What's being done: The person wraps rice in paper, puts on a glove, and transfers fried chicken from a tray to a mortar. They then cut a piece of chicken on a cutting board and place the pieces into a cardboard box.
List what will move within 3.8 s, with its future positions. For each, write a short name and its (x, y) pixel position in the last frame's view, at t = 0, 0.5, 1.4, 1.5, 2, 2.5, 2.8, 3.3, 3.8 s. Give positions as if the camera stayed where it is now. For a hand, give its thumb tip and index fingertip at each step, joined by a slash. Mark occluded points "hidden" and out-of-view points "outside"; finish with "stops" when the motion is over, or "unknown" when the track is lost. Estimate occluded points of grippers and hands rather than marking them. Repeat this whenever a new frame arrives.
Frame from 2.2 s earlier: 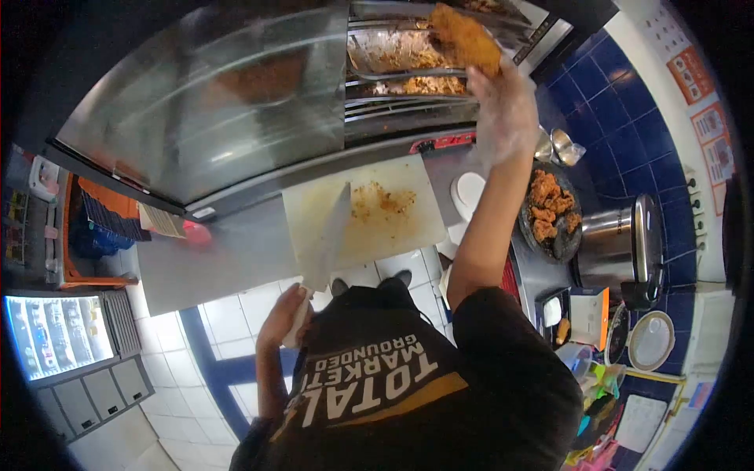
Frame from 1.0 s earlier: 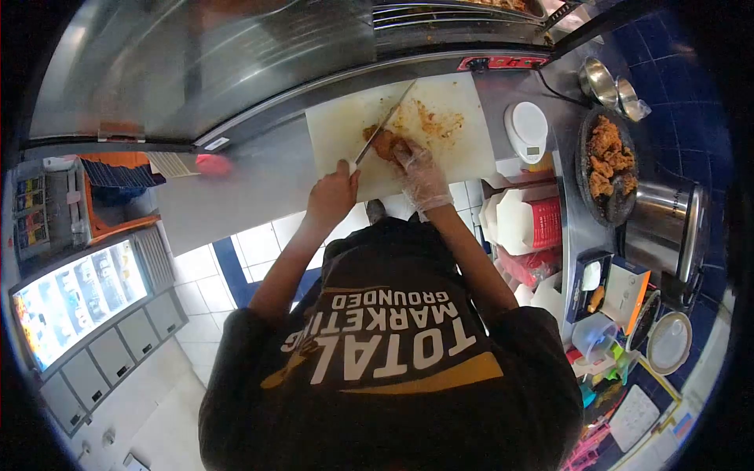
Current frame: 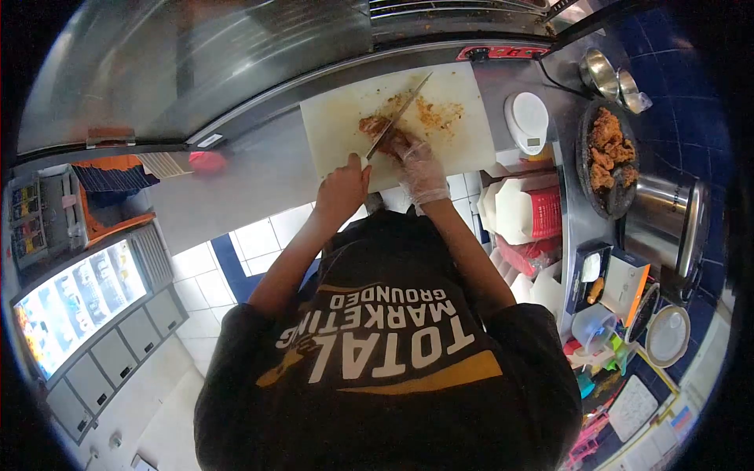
large knife with white handle: (390, 127) (398, 127) (410, 127) (411, 127) (411, 134) (385, 152) (386, 170) (404, 168) (407, 166)
left hand: (368, 167)/(353, 166) (375, 171)/(361, 169) (383, 174)/(369, 172) (384, 172)/(369, 170) (384, 176)/(370, 172) (381, 212)/(369, 211) (421, 225)/(412, 228) (445, 198)/(438, 207) (445, 193)/(442, 202)
right hand: (398, 165)/(394, 143) (400, 164)/(408, 139) (407, 168)/(415, 146) (406, 166)/(414, 146) (408, 166)/(415, 154) (420, 160)/(417, 136) (408, 117)/(383, 103) (382, 112)/(353, 122) (378, 109)/(351, 123)

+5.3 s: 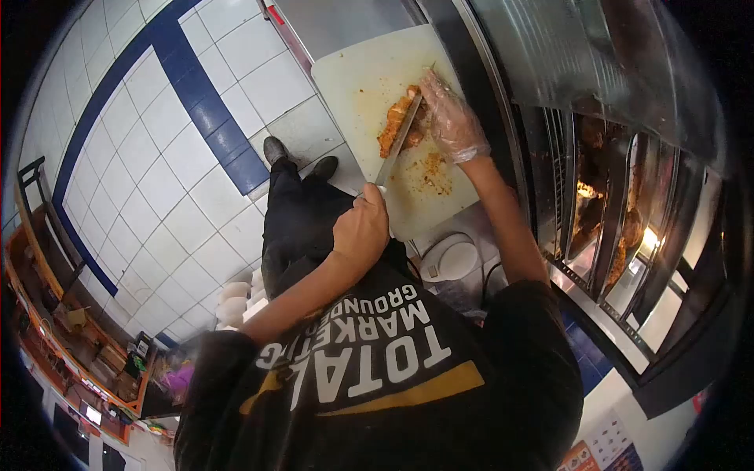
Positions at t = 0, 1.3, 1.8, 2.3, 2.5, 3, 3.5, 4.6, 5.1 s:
large knife with white handle: (396, 148) (392, 149) (396, 147) (388, 135) (364, 86) (343, 25) outside stops
left hand: (376, 207)/(367, 201) (378, 189)/(364, 181) (378, 184)/(364, 176) (346, 185)/(331, 172) (293, 132)/(285, 113) (300, 20)/(310, 1) unknown
right hand: (439, 111)/(426, 81) (439, 103)/(427, 74) (437, 101)/(431, 71) (460, 144)/(474, 116) (461, 176)/(473, 157) (452, 178)/(457, 169) unknown

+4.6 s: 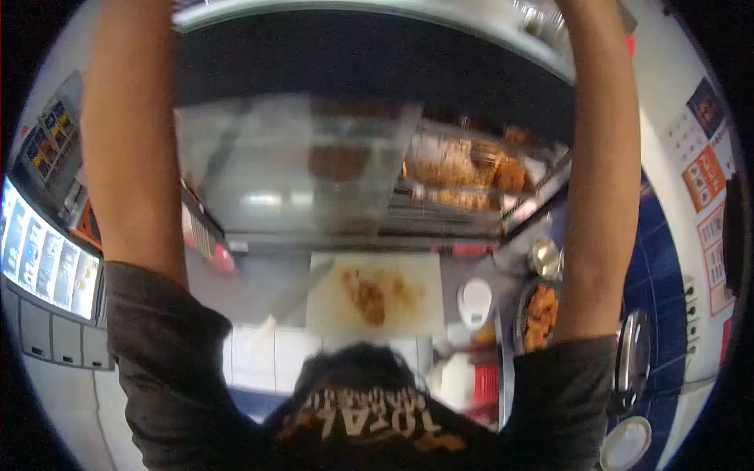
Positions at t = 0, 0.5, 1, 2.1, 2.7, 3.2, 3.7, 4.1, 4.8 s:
fried chicken fillet: (368, 299) (364, 295) (362, 297) (362, 293) (379, 285) (323, 301) (328, 308) stops
brown cardboard takeout box: hidden (306, 282) (320, 300) (325, 307) (334, 302) (315, 300) (326, 301) stops

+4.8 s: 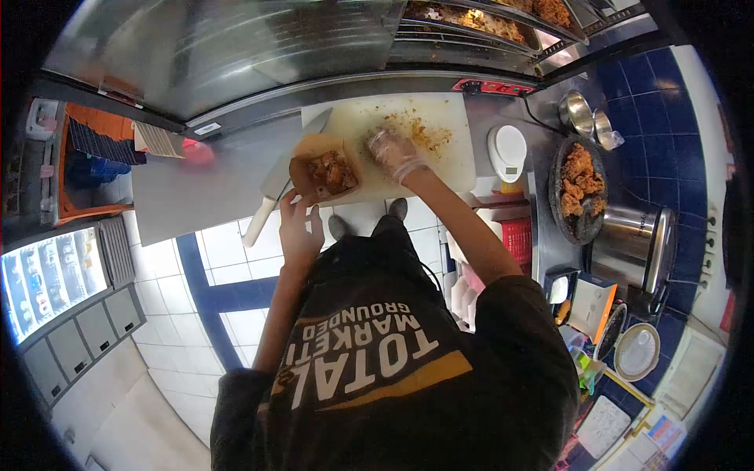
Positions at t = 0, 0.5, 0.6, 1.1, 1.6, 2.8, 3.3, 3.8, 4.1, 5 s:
fried chicken fillet: (332, 173) (332, 174) (332, 174) (337, 170) (336, 175) (345, 168) (347, 164) (387, 148) (381, 151) (381, 151)
brown cardboard takeout box: (324, 167) (324, 168) (324, 168) (332, 164) (331, 171) (341, 160) (345, 156) (386, 142) stops
left hand: (314, 209)/(312, 196) (296, 194)/(288, 179) (297, 191)/(292, 177) (312, 184)/(304, 170) (306, 187)/(307, 180) (323, 180)/(322, 176) (327, 177)/(326, 176) (366, 171)/(359, 158) (346, 178)/(344, 164) (303, 173)/(304, 175)
right hand: (377, 151)/(370, 137) (395, 148)/(392, 139) (394, 141)/(394, 132) (383, 129)/(386, 114) (399, 148)/(398, 145) (397, 150)/(396, 135) (416, 159)/(415, 149) (407, 135)/(400, 127) (403, 134)/(404, 131) (393, 197)/(368, 193)

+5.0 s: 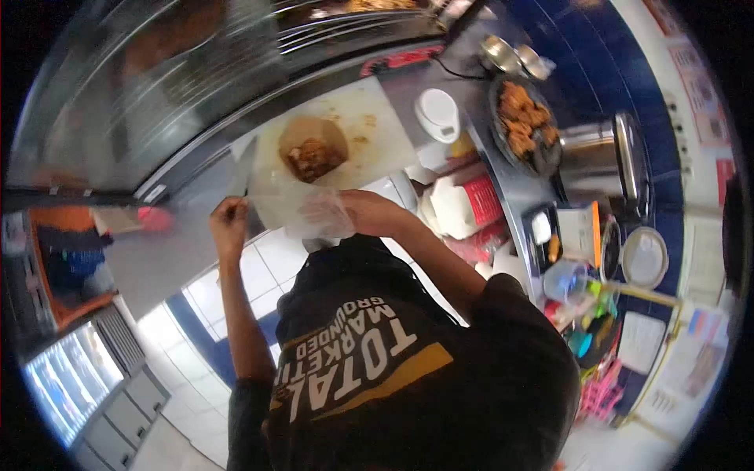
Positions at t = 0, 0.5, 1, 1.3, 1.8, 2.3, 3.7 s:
large knife with white handle: (245, 172) (239, 209) (251, 198) (251, 198) (251, 198) hidden hidden
fried chicken fillet: (312, 158) (312, 158) (312, 158) (314, 157) (342, 154) (438, 212) (503, 363)
brown cardboard takeout box: (312, 148) (312, 148) (312, 148) (313, 149) (346, 145) (452, 212) (509, 370)
sliding glass warmer door: (148, 121) (148, 121) (148, 121) (131, 71) (347, 6) outside (504, 28)
left hand: (248, 203)/(249, 205) (242, 253)/(229, 246) (160, 207)/(132, 205) (91, 186)/(67, 188) (192, 86)/(176, 66) (311, 40)/(281, 12) (531, 194)/(526, 190)
right hand: (329, 195)/(308, 201) (284, 192)/(271, 196) (316, 192)/(317, 180) (338, 141)/(345, 132) (383, 138)/(379, 136) (478, 235)/(474, 230) (516, 386)/(509, 383)

